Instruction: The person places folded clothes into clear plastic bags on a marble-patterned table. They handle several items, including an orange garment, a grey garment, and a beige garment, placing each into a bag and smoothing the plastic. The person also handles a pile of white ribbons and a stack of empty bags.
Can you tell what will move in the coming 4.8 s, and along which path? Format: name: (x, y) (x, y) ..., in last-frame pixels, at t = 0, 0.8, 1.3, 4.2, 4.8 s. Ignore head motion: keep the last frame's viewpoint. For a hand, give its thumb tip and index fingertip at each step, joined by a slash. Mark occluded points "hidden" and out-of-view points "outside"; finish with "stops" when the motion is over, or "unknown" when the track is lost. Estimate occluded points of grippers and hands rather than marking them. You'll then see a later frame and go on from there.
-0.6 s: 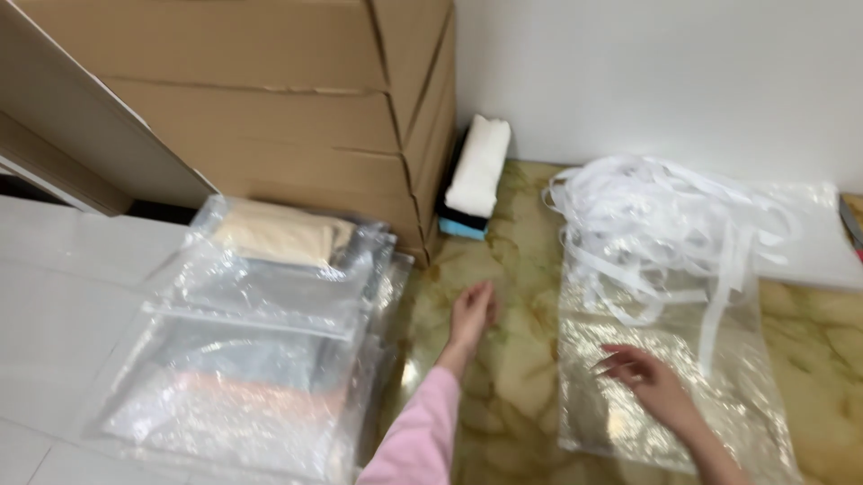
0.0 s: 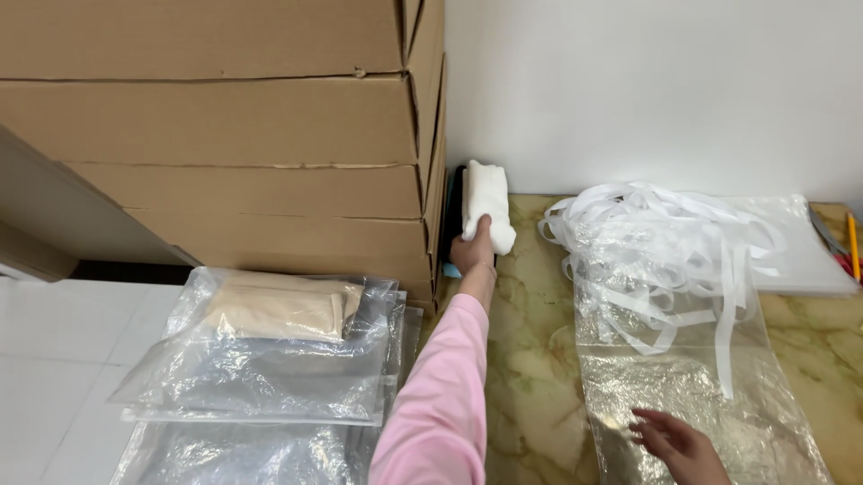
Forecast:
folded white garment: (487, 206) outside outside (619, 314) (619, 314)
clear plastic bag: (684, 366) (684, 366) (676, 361) (710, 441) (713, 470)
left hand: (487, 218)/(477, 231) outside outside/(657, 471) outside outside
right hand: (642, 430)/(632, 413) outside outside outside outside

